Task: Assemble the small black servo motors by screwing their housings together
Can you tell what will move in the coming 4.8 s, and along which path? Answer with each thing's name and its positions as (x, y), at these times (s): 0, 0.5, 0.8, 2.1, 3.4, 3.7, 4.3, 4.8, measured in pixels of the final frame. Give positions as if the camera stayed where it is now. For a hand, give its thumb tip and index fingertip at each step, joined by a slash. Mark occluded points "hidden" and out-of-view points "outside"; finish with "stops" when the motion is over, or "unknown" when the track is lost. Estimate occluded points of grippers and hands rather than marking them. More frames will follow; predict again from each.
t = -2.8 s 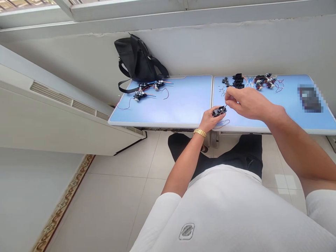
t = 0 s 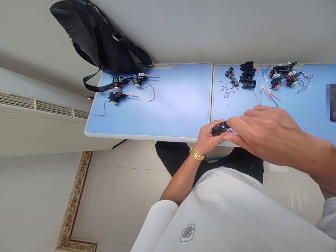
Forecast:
thin screwdriver with red collar: (231, 131) (230, 123) (222, 125) (228, 125) (229, 123) (228, 123) (254, 103) (256, 103)
right hand: (232, 132)/(240, 137) (227, 122)/(239, 128) (226, 124)/(233, 133) (222, 124)/(235, 127) (222, 123)/(240, 127) (225, 125)/(232, 126) (258, 98)/(257, 103) (257, 102)/(259, 102)

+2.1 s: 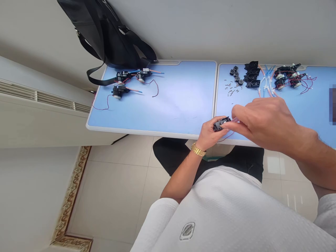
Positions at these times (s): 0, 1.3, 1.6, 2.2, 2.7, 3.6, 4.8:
small black servo motor: (221, 125) (220, 125) (221, 124) (221, 123) (225, 126) (228, 128) (225, 128)
thin screwdriver with red collar: (234, 121) (234, 119) (233, 120) (259, 101) (260, 103) (260, 96) (258, 91)
right hand: (228, 119)/(240, 124) (228, 119)/(245, 124) (231, 121)/(237, 123) (264, 96)/(263, 101) (261, 101)/(262, 102) (261, 97)/(262, 95) (260, 95)/(259, 90)

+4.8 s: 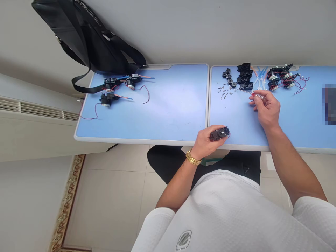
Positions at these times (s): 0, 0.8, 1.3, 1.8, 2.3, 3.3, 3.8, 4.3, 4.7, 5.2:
thin screwdriver with red collar: (251, 94) (253, 98) (246, 115) (240, 126) (238, 125) (237, 126) (238, 128) (239, 130) (231, 134) (227, 132)
right hand: (254, 97)/(253, 92) (254, 98)/(255, 98) (251, 115)/(251, 113) (244, 125)/(242, 124) (241, 125)/(240, 124) (240, 126)/(238, 126) (243, 129)/(239, 129) (243, 130)/(239, 131) (243, 135)/(232, 138) (229, 135)/(236, 136)

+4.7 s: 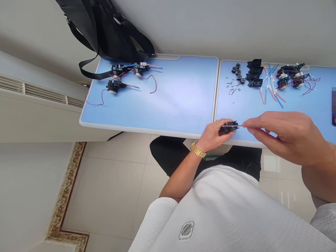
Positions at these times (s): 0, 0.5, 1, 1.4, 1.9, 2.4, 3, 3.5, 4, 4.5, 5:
thin screwdriver with red collar: (243, 126) (238, 124) (239, 123) (238, 123) (235, 123) (237, 123) (238, 122) (238, 121) (237, 122) (239, 121) (240, 122)
right hand: (254, 128)/(243, 130) (241, 127)/(246, 129) (241, 124)/(252, 132) (240, 127)/(251, 134) (241, 125)/(242, 133) (239, 126)/(238, 129) (240, 122)/(244, 128) (240, 121)/(242, 125) (242, 122)/(241, 127) (240, 123)/(235, 121) (238, 123)/(243, 127)

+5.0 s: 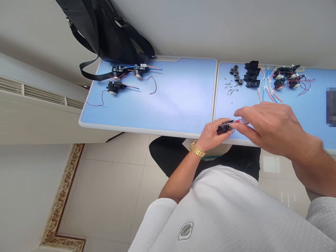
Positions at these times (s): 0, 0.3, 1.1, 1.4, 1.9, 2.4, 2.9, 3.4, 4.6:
right hand: (235, 122)/(240, 126) (237, 125)/(241, 134) (235, 121)/(246, 127) (239, 124)/(237, 129) (234, 122)/(237, 122) (231, 122)/(243, 125) (232, 121)/(242, 127) (235, 122)/(237, 129) (235, 124)/(236, 131)

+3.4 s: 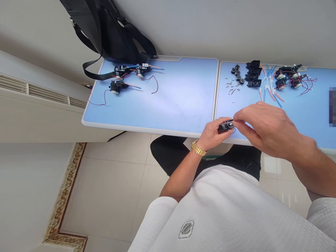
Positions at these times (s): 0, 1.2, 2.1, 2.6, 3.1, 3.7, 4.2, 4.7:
thin screwdriver with red collar: (234, 120) (232, 120) (236, 121) (234, 120) (235, 121) (237, 119) (257, 105) (263, 99)
right hand: (236, 121)/(238, 128) (236, 123)/(237, 131) (234, 120)/(246, 131) (236, 121)/(240, 130) (236, 122)/(241, 130) (237, 120)/(238, 122) (262, 103)/(263, 105) (266, 98)/(266, 99)

